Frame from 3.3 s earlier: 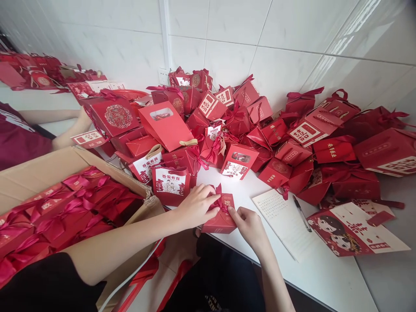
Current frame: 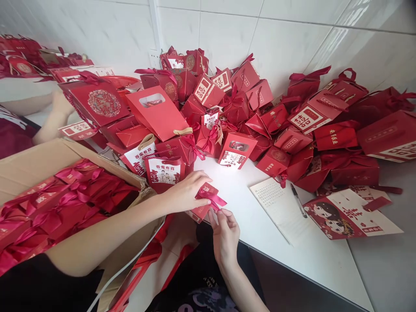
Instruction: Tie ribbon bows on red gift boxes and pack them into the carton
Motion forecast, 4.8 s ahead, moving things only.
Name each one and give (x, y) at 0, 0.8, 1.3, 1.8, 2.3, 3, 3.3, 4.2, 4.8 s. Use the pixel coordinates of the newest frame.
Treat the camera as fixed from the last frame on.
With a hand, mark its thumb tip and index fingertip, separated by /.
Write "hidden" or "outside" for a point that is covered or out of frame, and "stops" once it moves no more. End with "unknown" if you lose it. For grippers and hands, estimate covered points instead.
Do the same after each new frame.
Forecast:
red gift box with gold lettering and ribbon bow: (205, 202) (212, 202) (212, 202) (212, 203) (211, 203) (210, 205) (212, 206) (214, 203) (217, 198)
left hand: (209, 201)/(213, 183) (210, 202)/(216, 194) (213, 196)/(211, 196) (214, 197)/(210, 195) (205, 188)/(197, 188) (204, 187)/(198, 196) (202, 196)/(195, 201) (203, 190)/(197, 197) (211, 197)/(205, 200)
right hand: (220, 211)/(220, 214) (214, 224)/(205, 227) (205, 226)/(200, 234) (218, 222)/(213, 233) (243, 193)/(236, 204) (230, 191)/(229, 204) (225, 193)/(231, 205) (232, 200)/(231, 212) (216, 214)/(238, 180)

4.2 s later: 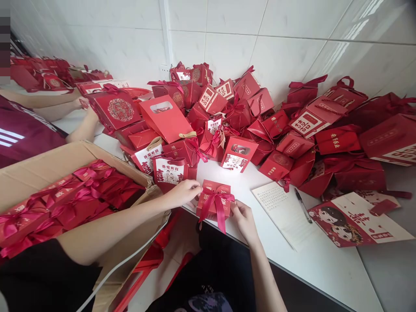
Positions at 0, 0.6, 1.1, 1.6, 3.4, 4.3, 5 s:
red gift box with gold lettering and ribbon bow: (215, 202) (217, 195) (237, 190) (241, 192) outside outside hidden
left hand: (205, 189)/(199, 196) (212, 193)/(206, 196) (243, 254)/(251, 262) (207, 154)/(211, 146) unknown
right hand: (233, 199)/(232, 212) (217, 212)/(238, 179) (227, 217)/(288, 182) (236, 218)/(286, 175) unknown

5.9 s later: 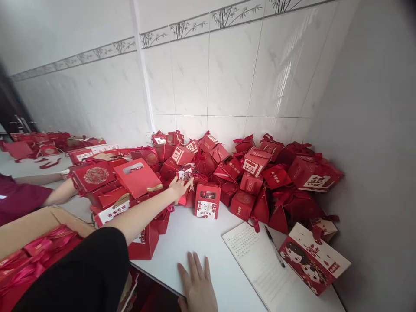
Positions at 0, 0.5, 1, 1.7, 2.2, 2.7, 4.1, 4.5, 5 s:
red gift box with dark emblem and ribbon: (186, 192) (196, 204) (230, 284) (226, 277) (196, 247) (200, 250) (212, 293) (209, 301) (208, 302)
left hand: (178, 204)/(193, 180) (184, 223)/(192, 176) (202, 263)/(201, 254) (194, 240)/(189, 249) (179, 237)/(175, 242) (170, 239)/(170, 244) (192, 197)/(190, 207) (214, 209)/(222, 203) (198, 197)/(200, 195)
right hand: (178, 299)/(178, 264) (206, 272)/(198, 270) (261, 262)/(253, 259) (284, 298)/outside (232, 250)/(228, 246) (216, 243)/(220, 258) (251, 265)/(252, 261) (234, 225)/(227, 215) (263, 265)/(256, 286)

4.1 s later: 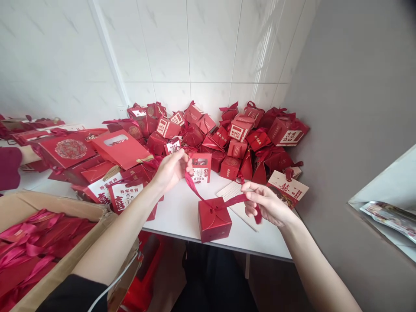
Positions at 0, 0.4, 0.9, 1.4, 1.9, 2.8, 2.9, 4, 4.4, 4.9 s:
red gift box with dark emblem and ribbon: (214, 219) (214, 222) (213, 223) (210, 225) (209, 228) (201, 225) (201, 223) (210, 221) (200, 222) (201, 223)
left hand: (188, 150)/(187, 161) (210, 157)/(216, 153) (193, 153)/(194, 152) (208, 210)/(204, 208) (202, 215)/(194, 225) (189, 212)/(184, 225) (188, 211)/(184, 224) unknown
right hand: (243, 195)/(243, 195) (229, 165)/(222, 161) (256, 181)/(248, 204) (222, 223)/(231, 228) (217, 217)/(226, 224) (212, 210)/(219, 218) (210, 210)/(217, 216) (217, 211)/(225, 215) (209, 211)/(217, 215) (211, 209)/(217, 217)

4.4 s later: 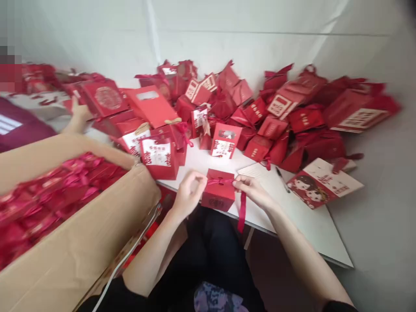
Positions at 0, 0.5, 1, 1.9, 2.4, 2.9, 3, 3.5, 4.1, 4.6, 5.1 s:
left hand: (205, 184)/(205, 188) (211, 185)/(201, 191) (207, 183)/(195, 190) (211, 175)/(203, 183) (206, 174)/(211, 179) (212, 173)/(214, 181) (214, 171)/(218, 178) (217, 169)/(217, 171) (217, 180)/(219, 182) (217, 174)/(222, 182) (215, 172)/(222, 178)
right hand: (232, 183)/(237, 188) (234, 181)/(237, 191) (236, 184)/(239, 193) (222, 172)/(221, 178) (219, 175)/(212, 174) (219, 177)/(217, 173) (218, 177)/(218, 173) (219, 177)/(222, 173) (221, 176)/(222, 176) (223, 175)/(222, 176) (225, 181)/(221, 181)

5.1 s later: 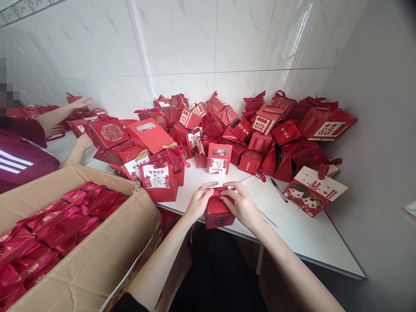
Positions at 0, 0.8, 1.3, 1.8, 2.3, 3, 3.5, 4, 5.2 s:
left hand: (213, 189)/(220, 194) (207, 192)/(211, 200) (211, 199)/(212, 202) (212, 203)/(214, 207) (204, 200)/(204, 207) (205, 197)/(205, 198) (218, 199)/(219, 202) (216, 199)/(219, 201) (217, 199)/(216, 201)
right hand: (223, 196)/(219, 196) (236, 194)/(232, 196) (227, 194)/(237, 206) (225, 196)/(229, 203) (226, 195)/(232, 203) (236, 194)/(234, 206) (226, 179)/(229, 186) (219, 177)/(222, 181) (223, 183)/(225, 184)

